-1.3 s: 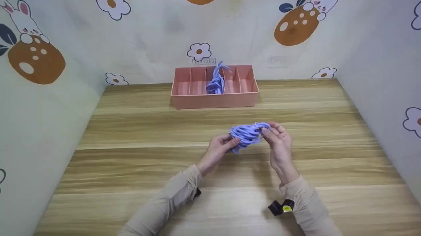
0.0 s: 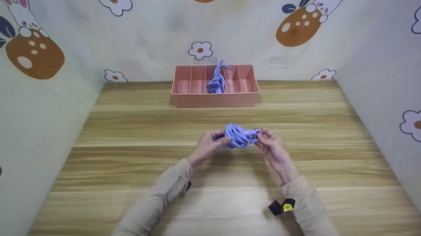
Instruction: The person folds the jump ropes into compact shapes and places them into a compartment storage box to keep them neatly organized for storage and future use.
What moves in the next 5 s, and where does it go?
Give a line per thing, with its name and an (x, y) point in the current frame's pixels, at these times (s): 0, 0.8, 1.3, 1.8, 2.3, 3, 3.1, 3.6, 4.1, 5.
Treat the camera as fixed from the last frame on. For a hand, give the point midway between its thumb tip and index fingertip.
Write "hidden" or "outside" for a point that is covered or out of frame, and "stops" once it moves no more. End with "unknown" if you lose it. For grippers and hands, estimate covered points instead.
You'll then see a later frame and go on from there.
left hand: (229, 139) (228, 136) (228, 134) (227, 133) (225, 136) (227, 134) (228, 133) (230, 131) (230, 131) (232, 147)

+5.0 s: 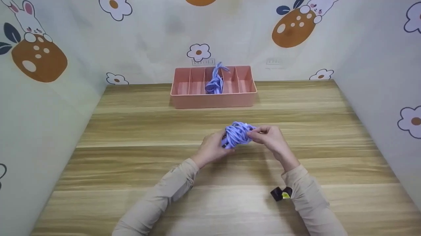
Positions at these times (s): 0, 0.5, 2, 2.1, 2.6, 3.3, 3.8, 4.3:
coiled periwinkle jump rope: (237, 134) (234, 135) (240, 117) (241, 115) (240, 102) (236, 80) (234, 73) (233, 77)
left hand: (230, 146) (221, 146) (235, 132) (235, 129) (235, 116) (230, 96) (229, 86) (230, 90)
right hand: (246, 136) (244, 137) (247, 112) (249, 109) (242, 111) (238, 90) (237, 81) (236, 82)

